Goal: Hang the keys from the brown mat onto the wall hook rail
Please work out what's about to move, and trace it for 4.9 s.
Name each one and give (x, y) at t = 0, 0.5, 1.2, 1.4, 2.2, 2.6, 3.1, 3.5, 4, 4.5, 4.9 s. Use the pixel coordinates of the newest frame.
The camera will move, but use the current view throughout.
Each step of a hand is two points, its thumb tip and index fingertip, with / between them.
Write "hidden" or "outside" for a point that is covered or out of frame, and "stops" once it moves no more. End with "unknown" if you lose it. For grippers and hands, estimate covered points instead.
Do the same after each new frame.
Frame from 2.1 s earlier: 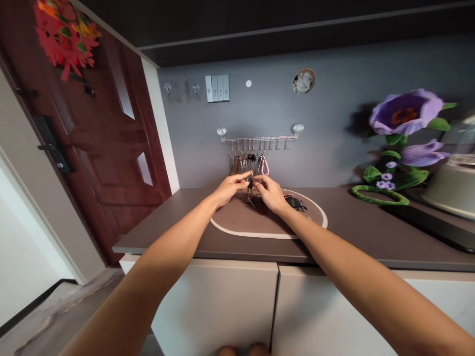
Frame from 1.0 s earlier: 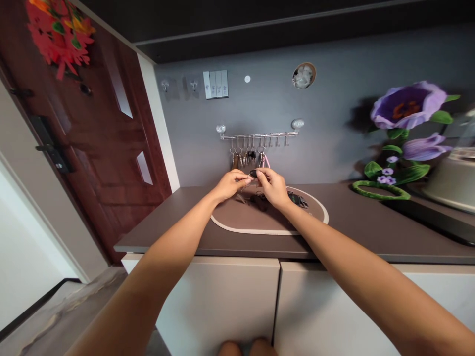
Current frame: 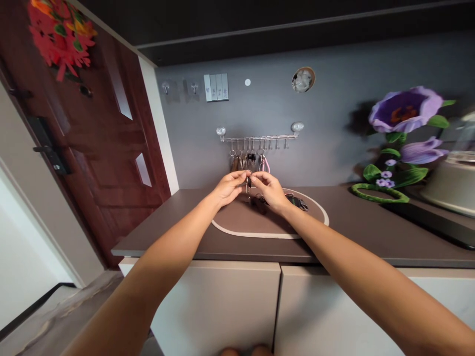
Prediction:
silver key bunch with black head: (248, 184) (254, 180) (270, 160) (268, 163) (267, 163) (266, 164) (261, 162) stops
keys with dark brown leather fob: (259, 206) (259, 206) (259, 206) (259, 206) (259, 206) (259, 206) (259, 206) (260, 205) (256, 195) (249, 184) (242, 177)
left hand: (247, 175)/(250, 174) (247, 174)/(249, 171) (250, 187)/(253, 191) (250, 188)/(252, 192) (249, 189)/(250, 193) (249, 190)/(252, 192) (253, 201)/(262, 197) (255, 205)/(260, 202) (250, 198)/(252, 196) (246, 184)/(246, 182) (245, 174)/(241, 174)
right hand: (254, 177)/(251, 177) (260, 171)/(259, 174) (273, 149)/(273, 150) (270, 148)/(270, 148) (270, 155)/(269, 156) (271, 160)/(270, 157) (273, 174)/(272, 171) (266, 188)/(264, 185) (265, 189)/(262, 187) (264, 189)/(260, 189) (260, 191)/(256, 190)

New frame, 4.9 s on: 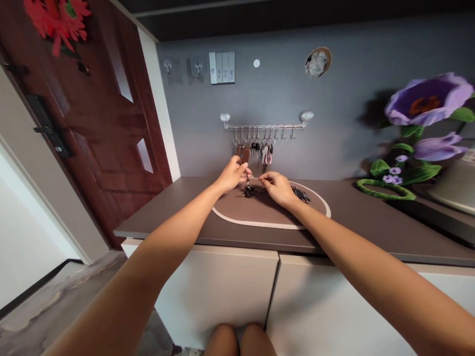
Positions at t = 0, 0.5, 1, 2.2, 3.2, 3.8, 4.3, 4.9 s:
keys with dark brown leather fob: (246, 166) (241, 166) (242, 167) (265, 176) (280, 153) (277, 156) (278, 155) (287, 152)
left hand: (248, 163)/(244, 163) (242, 154)/(240, 158) (239, 152)/(238, 156) (259, 175)/(255, 188) (259, 184)/(259, 188) (258, 185)/(258, 189) (258, 186)/(258, 190) (271, 179)/(269, 182)
right hand: (263, 181)/(258, 181) (251, 183)/(252, 181) (253, 179)/(252, 178) (271, 163)/(270, 165) (286, 134)/(286, 137) (283, 140)/(283, 141) (285, 150)/(286, 148) (296, 184)/(295, 184)

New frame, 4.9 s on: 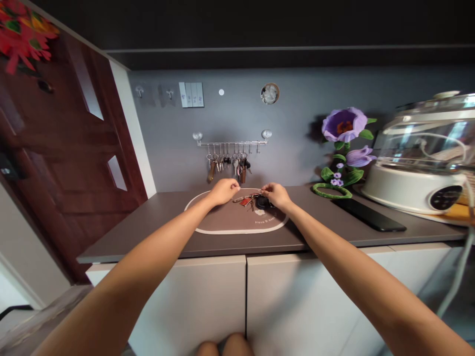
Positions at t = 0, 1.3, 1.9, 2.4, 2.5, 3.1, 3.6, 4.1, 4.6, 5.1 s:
black and green car remote key bunch: (262, 202) (258, 194) (260, 190) (258, 197) (257, 197) (254, 197) (255, 198) (251, 189) (258, 169) (253, 164)
left hand: (239, 189)/(239, 192) (248, 191)/(250, 191) (245, 184)/(248, 187) (246, 180)/(247, 183) (246, 179)/(246, 183) (246, 178)/(245, 180) (247, 179)/(248, 181) (241, 179)/(242, 179) (238, 180)/(241, 182) (238, 182)/(241, 185)
right hand: (262, 192)/(262, 192) (258, 181)/(258, 185) (257, 182)/(256, 183) (254, 190)/(249, 188) (254, 191)/(248, 188) (254, 182)/(253, 182) (253, 183)/(252, 184) (254, 172)/(253, 176) (257, 155)/(257, 158) (254, 152)/(254, 153)

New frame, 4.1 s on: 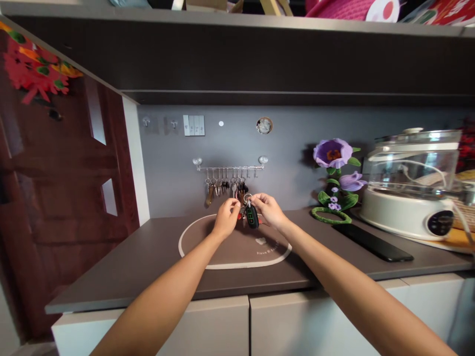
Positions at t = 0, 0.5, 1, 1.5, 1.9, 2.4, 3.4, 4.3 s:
black and green car remote key bunch: (251, 216) (256, 194) (251, 189) (250, 188) (250, 189) (252, 192) stops
left hand: (239, 204)/(241, 204) (237, 206)/(240, 207) (237, 207)/(239, 211) (236, 207)/(239, 211) (236, 208)/(239, 211) (236, 208)/(239, 212) (242, 219)/(244, 218) (241, 221)/(243, 220)
right hand: (252, 198)/(252, 201) (254, 180)/(255, 183) (251, 176)/(251, 178) (250, 176)/(252, 178) (250, 178)/(251, 179) (251, 180)/(251, 182) (259, 218)/(260, 217) (256, 212)/(255, 214)

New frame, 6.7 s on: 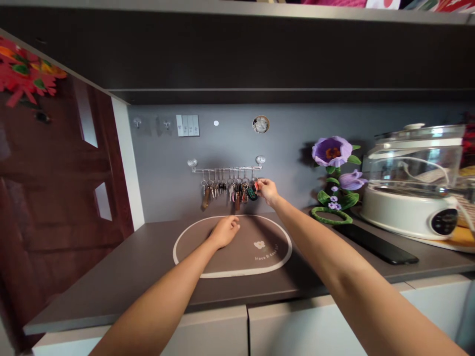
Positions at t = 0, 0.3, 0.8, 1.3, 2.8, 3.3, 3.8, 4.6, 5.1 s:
silver key bunch with black head: (232, 191) (232, 191) (232, 191) (232, 191) (232, 191) (229, 199) (226, 209) hidden hidden
keys with dark brown leather fob: (237, 199) (237, 199) (237, 199) (237, 199) (237, 199) (236, 203) (234, 208) (232, 239) hidden
black and green car remote key bunch: (251, 193) (251, 193) (251, 193) (251, 193) (244, 192) (243, 198) (242, 204) (254, 228) (254, 228)
key with red tag: (257, 185) (255, 188) (255, 188) (255, 188) hidden hidden hidden (227, 235) hidden
key with pink loop strap: (232, 196) (232, 196) (232, 196) (232, 196) (232, 196) (228, 201) (223, 207) (206, 236) (206, 236)
keys with tan pendant: (206, 199) (206, 199) (206, 199) (206, 199) hidden hidden (213, 203) (186, 236) (186, 236)
small silver key bunch: (215, 192) (215, 192) (215, 192) (215, 192) (219, 193) (218, 198) (216, 204) hidden hidden
black-headed keys: (222, 187) (222, 187) (222, 187) (222, 187) (222, 188) (221, 194) (219, 200) (202, 226) (202, 226)
left hand: (238, 225)/(239, 221) (233, 219)/(220, 202) (219, 243)/(201, 205) (216, 242)/(196, 209) (214, 179)/(224, 181) unknown
right hand: (257, 181)/(256, 182) (259, 193)/(261, 188) (249, 233)/(263, 199) (247, 229)/(255, 202) (250, 178)/(237, 184) unknown

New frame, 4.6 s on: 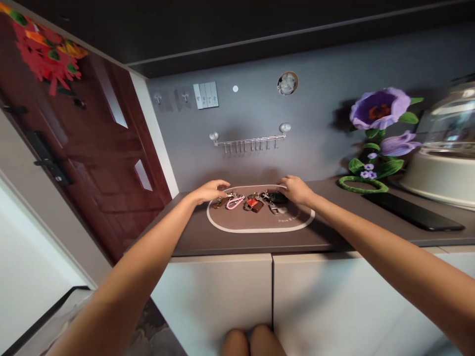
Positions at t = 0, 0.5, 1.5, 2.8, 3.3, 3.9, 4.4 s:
left hand: (226, 196)/(230, 186) (219, 182)/(217, 205) (227, 179)/(224, 182) (216, 199)/(218, 199) (217, 190)/(218, 193) (222, 184)/(221, 185) (223, 181)/(222, 184)
right hand: (276, 189)/(276, 187) (262, 181)/(266, 205) (231, 174)/(232, 182) (226, 194)/(225, 197) (227, 194)/(226, 197) (225, 189)/(223, 187) (224, 184)/(224, 187)

